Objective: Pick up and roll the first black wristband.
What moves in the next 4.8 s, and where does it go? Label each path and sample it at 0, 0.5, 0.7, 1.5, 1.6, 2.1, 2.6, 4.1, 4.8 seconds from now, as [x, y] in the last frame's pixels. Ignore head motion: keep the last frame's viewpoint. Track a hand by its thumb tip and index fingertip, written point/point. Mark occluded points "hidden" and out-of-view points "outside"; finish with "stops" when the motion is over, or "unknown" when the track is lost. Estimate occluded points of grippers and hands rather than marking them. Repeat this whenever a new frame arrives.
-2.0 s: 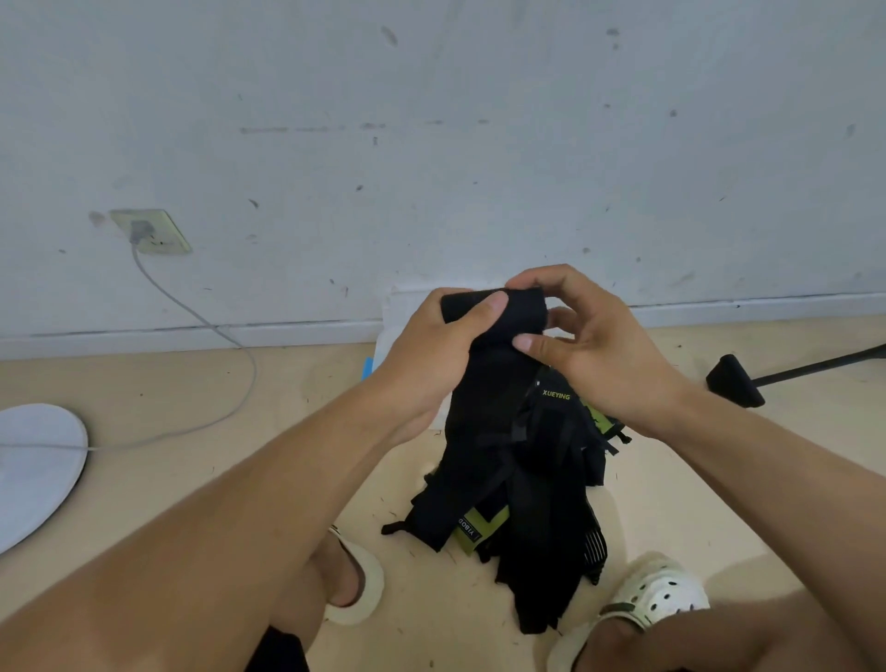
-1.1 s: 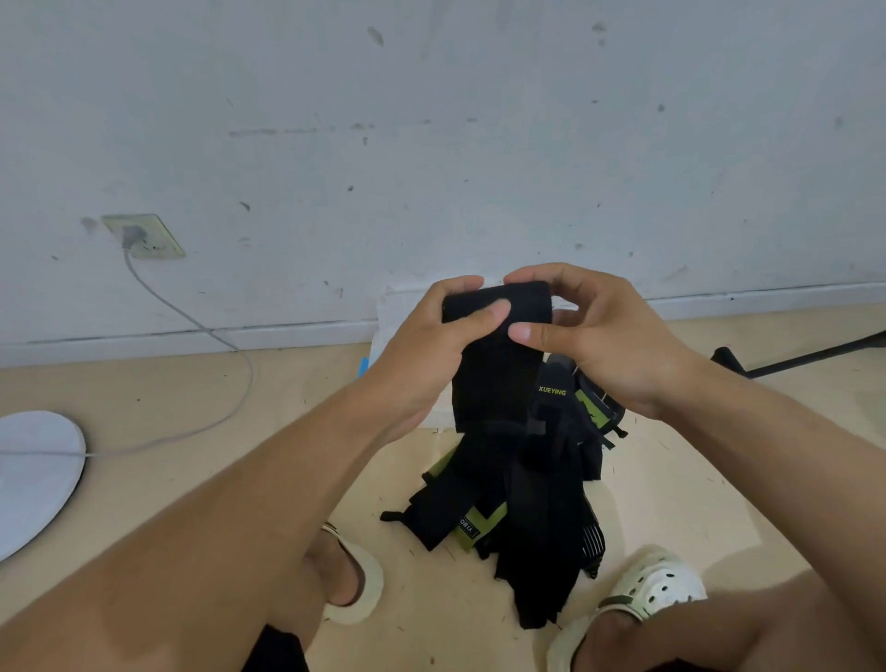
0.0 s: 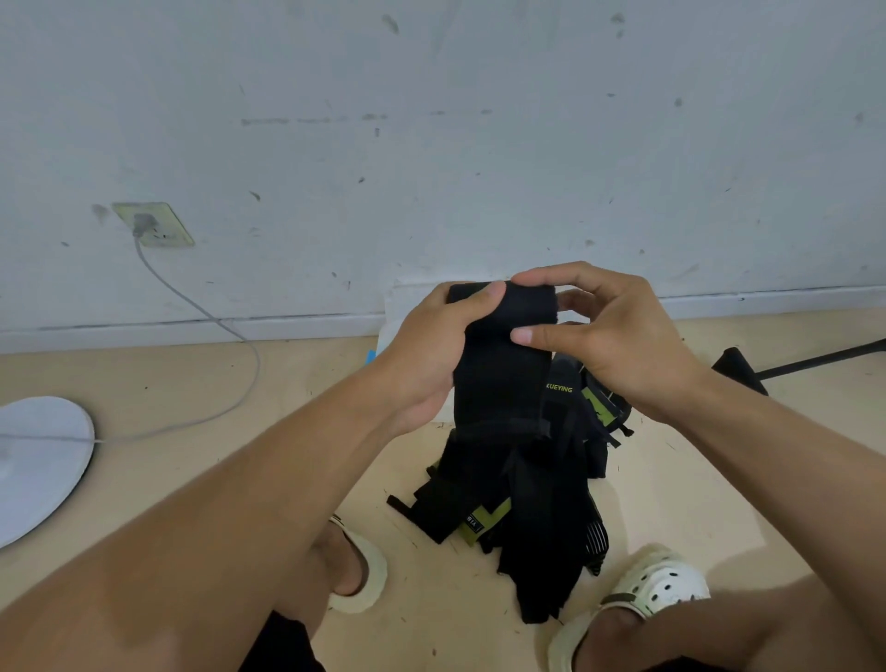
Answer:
left hand: [497, 287]/[500, 293] [514, 283]/[511, 290] [510, 289]/[511, 295] [514, 305]/[501, 293] [512, 319]/[496, 290] [503, 291]/[479, 279] [498, 289]/[486, 273] [508, 317]/[492, 256] [497, 306]/[460, 252]
right hand: [517, 333]/[518, 286] [521, 333]/[524, 278] [519, 344]/[524, 284] [521, 330]/[517, 270] [523, 322]/[517, 267] [514, 336]/[504, 279] [518, 349]/[510, 288] [504, 344]/[502, 268] [486, 344]/[498, 286]

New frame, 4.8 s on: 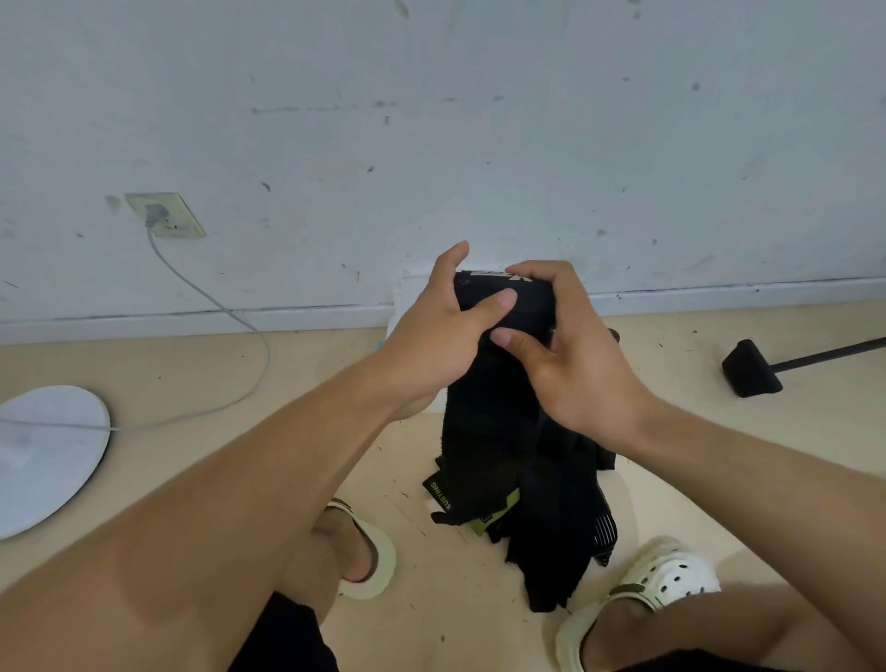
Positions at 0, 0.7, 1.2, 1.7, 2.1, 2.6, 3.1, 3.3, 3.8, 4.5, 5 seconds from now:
black wristband with white logo: [504, 313] [496, 291] [509, 292] [505, 283] [513, 296] [523, 285] [505, 286] [510, 290] [512, 285] [525, 289] [520, 269]
left hand: [509, 294]/[472, 239] [496, 268]/[492, 243] [512, 255]/[490, 223] [506, 272]/[495, 241] [510, 295]/[505, 257] [523, 263]/[512, 265] [525, 343]/[495, 260] [540, 301]/[503, 257] [526, 320]/[503, 259] [534, 318]/[511, 258] [511, 279]/[495, 251]
right hand: [498, 332]/[511, 274] [498, 313]/[513, 238] [509, 313]/[515, 265] [528, 270]/[543, 205] [526, 305]/[518, 251] [531, 331]/[539, 258] [528, 312]/[511, 258] [536, 324]/[532, 261] [544, 284]/[518, 262] [552, 281]/[522, 264] [535, 298]/[540, 226]

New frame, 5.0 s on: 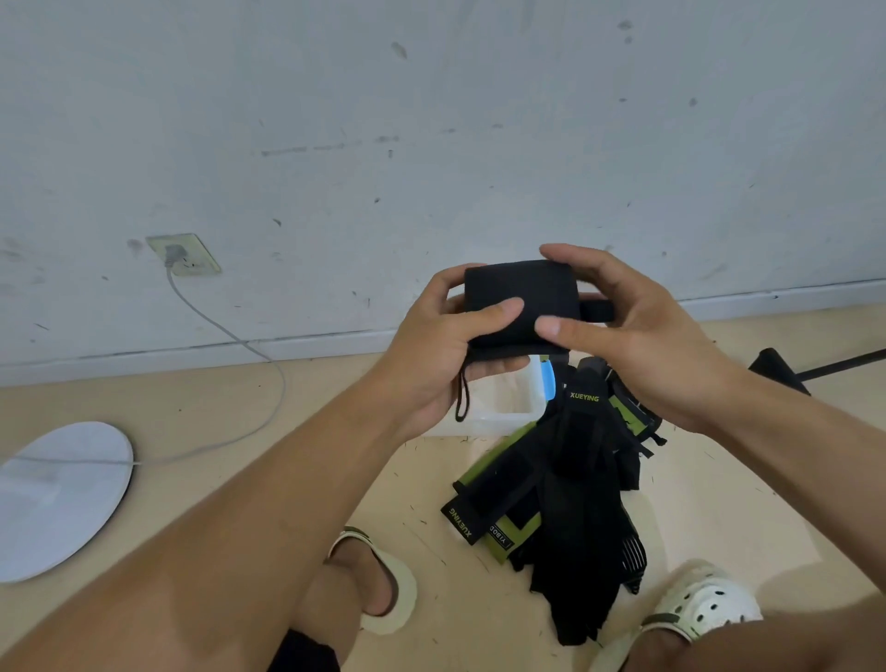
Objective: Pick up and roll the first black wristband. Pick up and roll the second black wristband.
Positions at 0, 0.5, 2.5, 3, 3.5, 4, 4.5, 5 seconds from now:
black wristband with white logo: [521, 305] [501, 326] hidden [384, 457] [408, 485] stops
black wristband with yellow XUEYING lettering: [581, 425] [581, 425] [581, 425] [581, 425] [581, 425] [581, 423] [570, 435] [547, 427]
left hand: [517, 306]/[500, 277] [521, 347]/[505, 317] unknown
right hand: [542, 324]/[543, 252] [541, 315]/[536, 278] unknown

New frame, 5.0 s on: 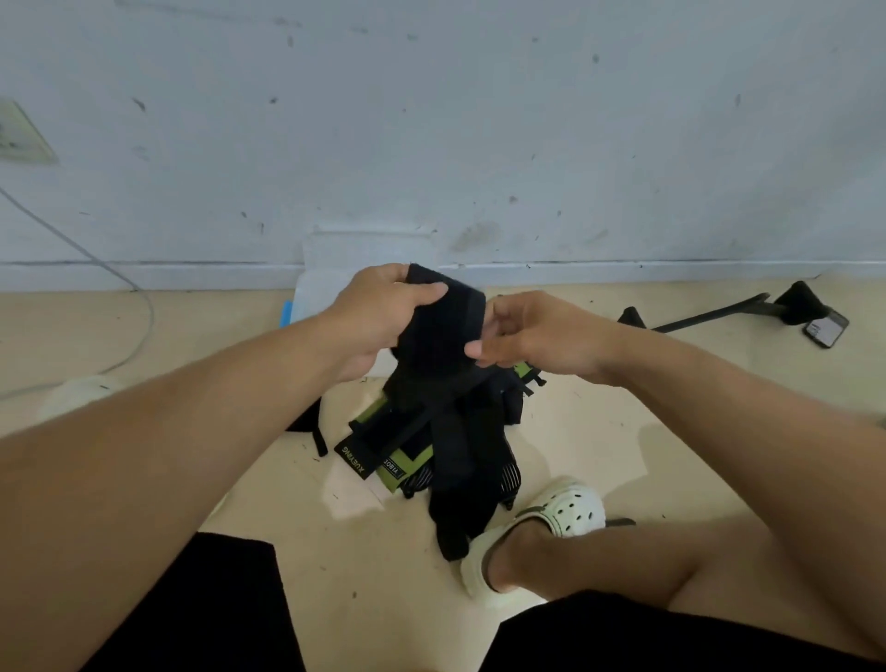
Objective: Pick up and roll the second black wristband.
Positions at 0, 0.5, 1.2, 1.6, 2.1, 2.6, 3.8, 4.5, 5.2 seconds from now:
black wristband with yellow XUEYING lettering: [440, 339] [448, 331] [423, 348] [364, 341] [322, 369] [306, 359] [333, 350] [366, 318] [348, 354]
black wristband with yellow XUEYING lettering: [389, 431] [389, 431] [389, 431] [389, 431] [389, 431] [402, 401] [424, 329] [410, 283] [379, 327]
left hand: [440, 286]/[441, 286] [449, 285]/[460, 273] [429, 284]/[437, 286] [380, 275]/[380, 285] [332, 334]/[309, 341] [319, 309]/[308, 325] [323, 241]/[329, 257] [389, 294]/[371, 282] [385, 304]/[372, 292]
right hand: [467, 349]/[472, 346] [471, 283]/[466, 268] [434, 273]/[443, 275] [425, 293]/[425, 303] [391, 432]/[371, 408] [391, 439]/[367, 413] [421, 291]/[413, 271] [428, 281]/[416, 292] [415, 295]/[419, 285]

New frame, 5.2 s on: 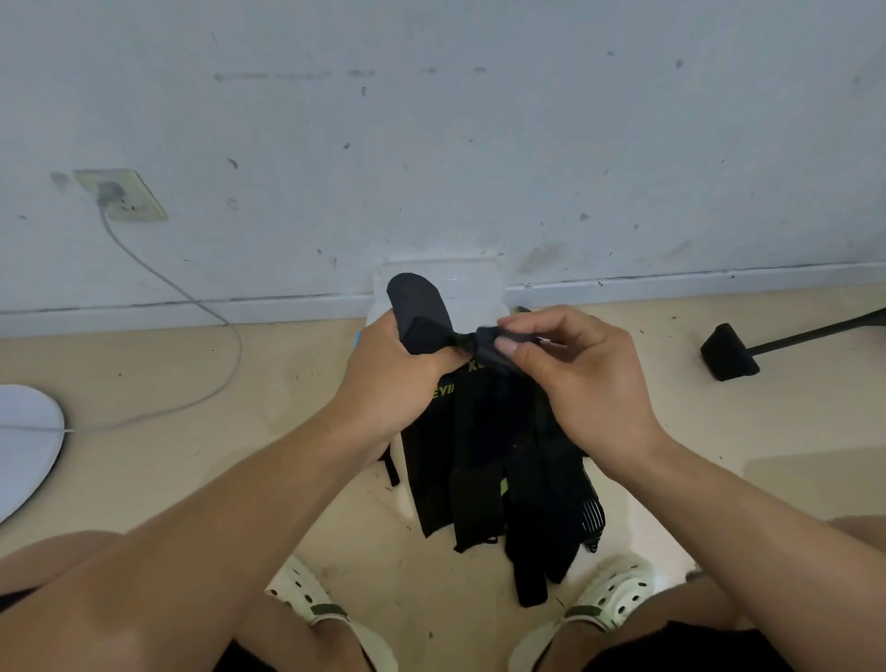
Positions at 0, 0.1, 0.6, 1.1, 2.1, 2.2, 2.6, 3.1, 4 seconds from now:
black wristband with yellow XUEYING lettering: [431, 402] [432, 415] [444, 423] [431, 440] [446, 432] [448, 435] [459, 415] [500, 410] [487, 408]
black wristband with yellow XUEYING lettering: [487, 405] [498, 403] [511, 424] [507, 436] [530, 436] [533, 439] [546, 410] [573, 398] [489, 325]
left hand: [467, 349]/[453, 336] [480, 360]/[462, 342] [490, 388]/[471, 367] [491, 389]/[474, 367] [500, 382]/[485, 356] [502, 386]/[488, 357] [477, 331]/[484, 345] [522, 379]/[531, 382] [486, 343]/[483, 355]
right hand: [500, 340]/[505, 332] [521, 317]/[537, 316] [536, 316]/[539, 309] [517, 361]/[506, 345] [521, 360]/[502, 367] [522, 359]/[506, 372] [530, 337]/[533, 328] [544, 334]/[505, 326] [517, 333]/[509, 349]

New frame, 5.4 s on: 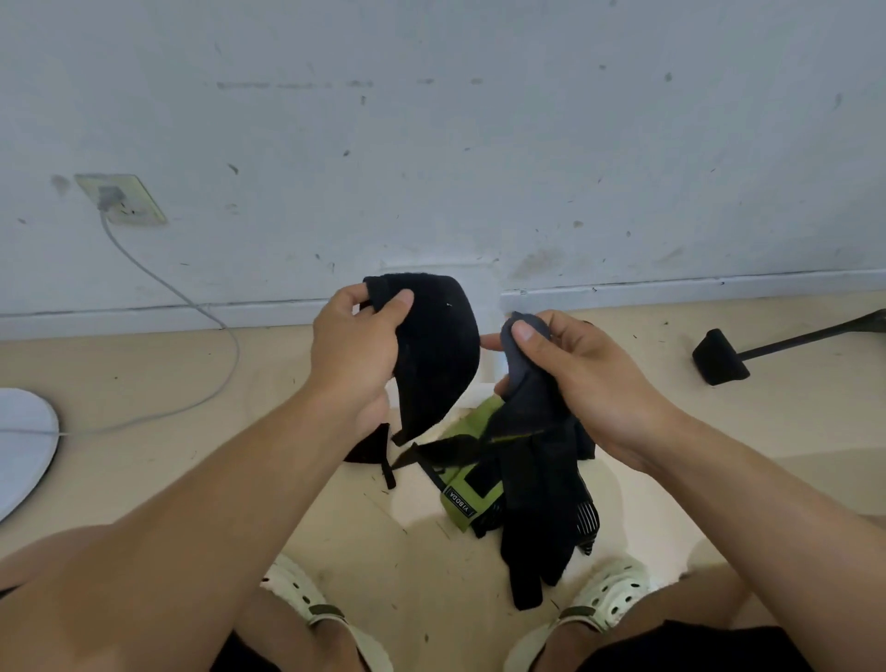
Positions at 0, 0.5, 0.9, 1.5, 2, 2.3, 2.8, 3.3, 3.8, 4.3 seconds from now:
black wristband with yellow XUEYING lettering: [530, 409] [546, 421] [521, 409] [490, 413] [496, 421] [490, 422] [480, 426] [490, 428] [522, 371] [521, 338]
black wristband with yellow XUEYING lettering: [435, 339] [466, 345] [455, 328] [470, 308] [476, 311] [476, 316] [475, 325] [439, 400] [487, 420] [480, 387]
left hand: [405, 291]/[394, 284] [466, 328]/[466, 296] [445, 320]/[441, 284] [455, 321]/[464, 299] [478, 341]/[473, 307] [478, 342]/[468, 309] [478, 326]/[462, 306] [450, 279]/[484, 286] [529, 319]/[515, 316] [548, 404]/[517, 291]
right hand: [517, 327]/[501, 345] [524, 316]/[516, 326] [522, 319]/[510, 331] [500, 336]/[506, 343] [504, 340]/[514, 342] [497, 342]/[505, 350] [492, 354]/[499, 379] [492, 341]/[470, 394] [537, 327]/[506, 300] [544, 320]/[531, 267]

